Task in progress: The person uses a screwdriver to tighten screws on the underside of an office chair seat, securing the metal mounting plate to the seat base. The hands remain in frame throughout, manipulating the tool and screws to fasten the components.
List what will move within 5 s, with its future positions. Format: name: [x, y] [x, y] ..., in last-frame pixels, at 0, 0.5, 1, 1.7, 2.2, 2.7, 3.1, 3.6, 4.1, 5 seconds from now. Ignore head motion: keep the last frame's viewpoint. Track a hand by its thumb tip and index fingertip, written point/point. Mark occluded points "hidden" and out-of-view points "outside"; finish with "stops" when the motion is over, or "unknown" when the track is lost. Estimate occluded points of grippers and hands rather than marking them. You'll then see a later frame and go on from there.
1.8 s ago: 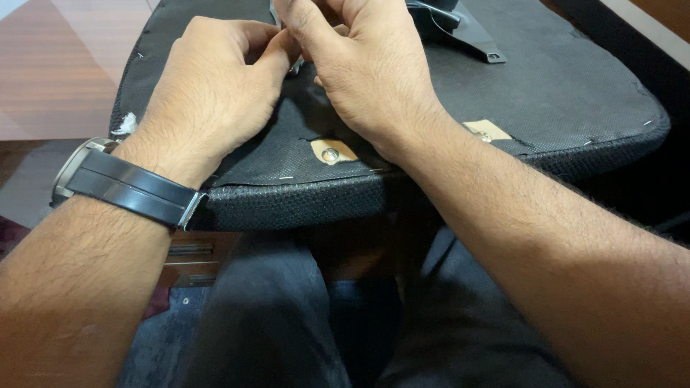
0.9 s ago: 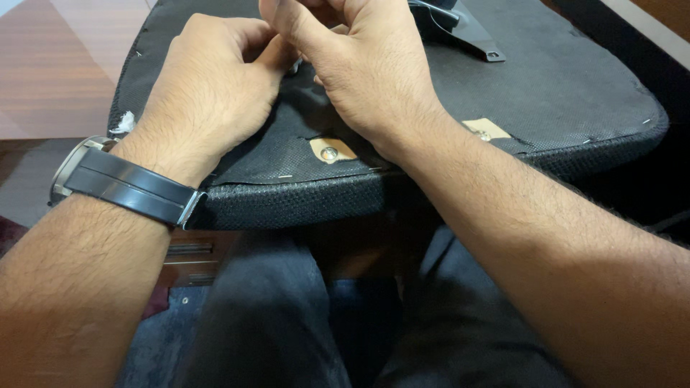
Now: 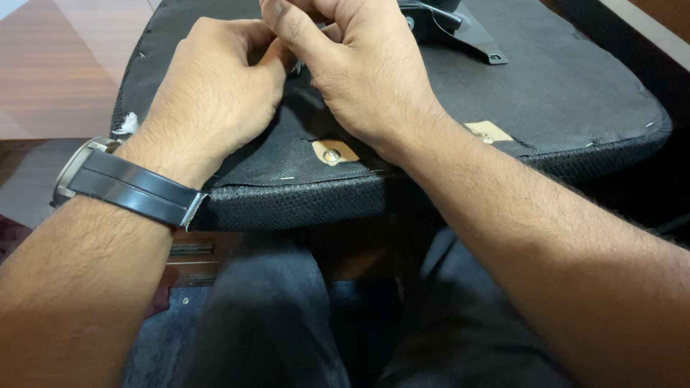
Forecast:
teal and gray screwdriver: hidden outside outside outside outside outside outside [438, 7] [495, 62] outside
left hand: [284, 49]/[278, 54] [290, 46]/[283, 61] [295, 52]/[294, 52] [289, 52]/[287, 62] [287, 60]/[289, 64] [283, 68]/[303, 53] [289, 59]/[293, 67] [369, 24]/[371, 5] [424, 28]/[424, 34] [496, 37]/[479, 23]
right hand: [272, 14]/[273, 38] [278, 15]/[275, 34] [279, 11]/[282, 26] [280, 30]/[284, 53] [274, 29]/[270, 17] [281, 35]/[285, 27] [288, 26]/[290, 34] [349, 10]/outside [434, 53]/[459, 6] outside

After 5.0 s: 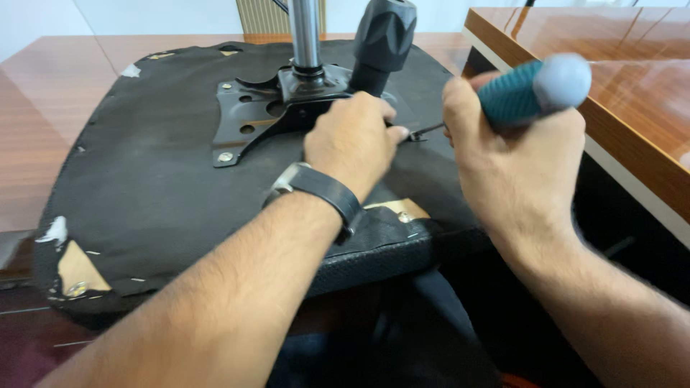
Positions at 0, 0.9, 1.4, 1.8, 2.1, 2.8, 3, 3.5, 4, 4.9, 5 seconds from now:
teal and gray screwdriver: [515, 95] [475, 32] [437, 51] [408, 67] [392, 62] [363, 77] [360, 79] [341, 77] [364, 70] [308, 198] [310, 190]
left hand: [410, 126]/[396, 113] [420, 130]/[424, 112] [410, 119]/[412, 111] [391, 130]/[397, 124] [389, 130]/[386, 125] [382, 131]/[391, 115] [377, 139]/[384, 134] [374, 138]/[381, 135] [371, 139]/[381, 136] [279, 167]/[285, 154] [279, 162]/[277, 159]
right hand: [454, 94]/[463, 106] [426, 73]/[432, 100] [414, 101]/[412, 96] [402, 112]/[401, 111] [403, 111]/[402, 107] [393, 118]/[397, 109] [393, 122]/[396, 115] [384, 122]/[389, 116] [387, 118]/[395, 117] [287, 207]/[273, 139] [269, 200]/[262, 150]

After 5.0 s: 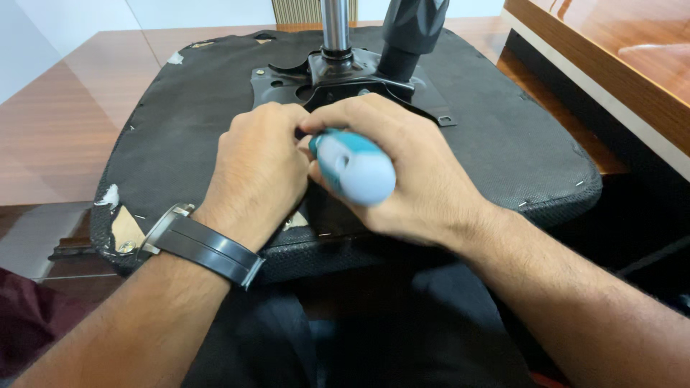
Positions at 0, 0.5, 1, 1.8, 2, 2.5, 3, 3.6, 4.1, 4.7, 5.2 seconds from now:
teal and gray screwdriver: [345, 163] [377, 129] [382, 122] [408, 87] [398, 81] [364, 124] [415, 86] [369, 116] [375, 100] [419, 81] [419, 90]
left hand: [315, 141]/[314, 138] [319, 135]/[310, 122] [320, 131]/[311, 116] [324, 130]/[313, 126] [333, 129]/[323, 124] [317, 130]/[318, 123] [326, 134]/[323, 123] [328, 130]/[323, 119] [331, 133]/[328, 114] [335, 145]/[321, 102] [336, 143]/[320, 103]
right hand: [307, 171]/[303, 123] [325, 154]/[334, 117] [332, 152]/[338, 114] [347, 108]/[353, 95] [349, 114]/[354, 78] [322, 152]/[327, 111] [358, 92]/[371, 127] [360, 149]/[347, 102] [331, 128]/[349, 95] [380, 89]/[382, 104] [380, 85]/[384, 118]

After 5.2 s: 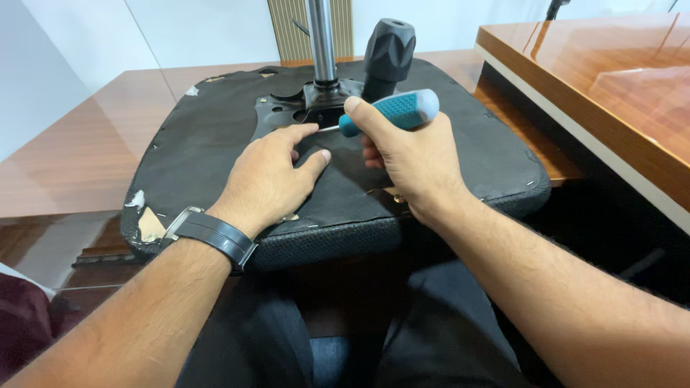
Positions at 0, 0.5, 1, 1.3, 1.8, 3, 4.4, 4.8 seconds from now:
teal and gray screwdriver: [387, 113] [384, 121] [391, 110] [393, 117] [388, 103] [341, 138] [352, 141] [354, 148]
left hand: [326, 157]/[314, 126] [328, 154]/[314, 129] [323, 149]/[312, 135] [319, 147]/[307, 153] [322, 140]/[321, 132] [329, 153]/[337, 140] [317, 152]/[332, 128] [317, 152]/[340, 120]
right hand: [355, 110]/[362, 135] [358, 151]/[356, 112] [407, 66]/[375, 100] [414, 77]/[401, 120] [400, 88]/[391, 88] [307, 138]/[358, 115] [314, 154]/[331, 119] [312, 152]/[344, 129]

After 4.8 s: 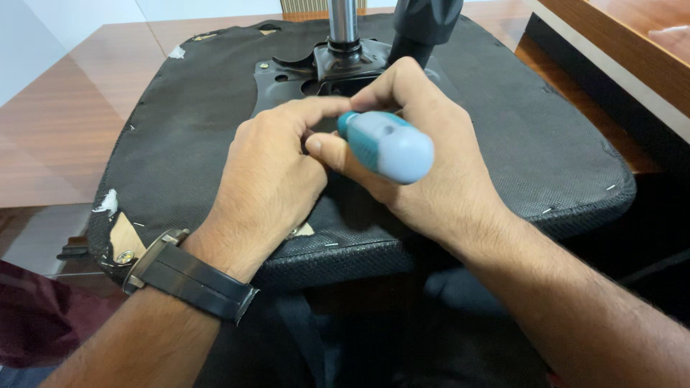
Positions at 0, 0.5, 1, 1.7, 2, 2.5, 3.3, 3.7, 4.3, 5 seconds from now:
teal and gray screwdriver: [376, 141] [350, 107] [416, 110] [347, 134] [327, 139] [325, 145] [367, 125] [362, 118] [369, 130] [380, 162]
left hand: [325, 143]/[356, 99] [330, 137]/[344, 123] [345, 125]/[339, 91] [326, 139]/[337, 110] [336, 141]/[342, 115] [331, 145]/[348, 121] [334, 136]/[346, 110] [334, 139]/[345, 110] [327, 144]/[355, 113] [337, 143]/[354, 115]
right hand: [320, 148]/[363, 114] [333, 157]/[331, 93] [348, 116]/[392, 92] [344, 147]/[334, 103] [335, 155]/[322, 106] [331, 149]/[325, 110] [328, 146]/[360, 101] [328, 143]/[342, 100] [323, 150]/[354, 105] [357, 167]/[344, 110]

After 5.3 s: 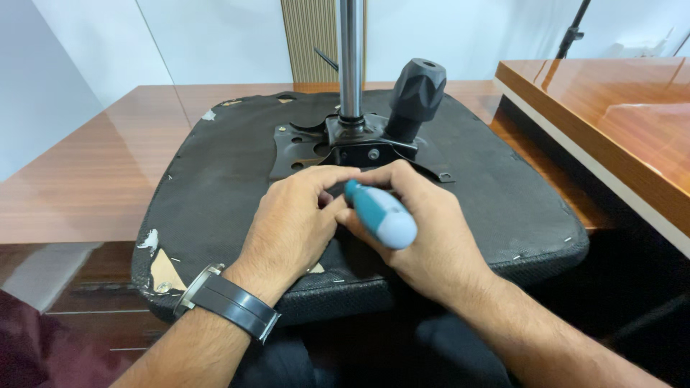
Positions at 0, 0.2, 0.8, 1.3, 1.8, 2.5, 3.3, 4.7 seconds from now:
teal and gray screwdriver: [376, 211] [383, 202] [386, 210] [382, 202] [377, 199] [382, 193] [370, 181] [371, 204]
left hand: [339, 202]/[356, 176] [347, 190]/[362, 177] [345, 201]/[351, 169] [345, 202]/[365, 183] [345, 195]/[367, 172] [349, 188]/[366, 170] [345, 183]/[357, 169] [342, 194]/[354, 186]
right hand: [347, 221]/[364, 187] [345, 214]/[363, 163] [338, 217]/[380, 184] [347, 214]/[371, 177] [347, 212]/[374, 175] [352, 206]/[368, 171] [343, 206]/[363, 163] [351, 216]/[355, 177]

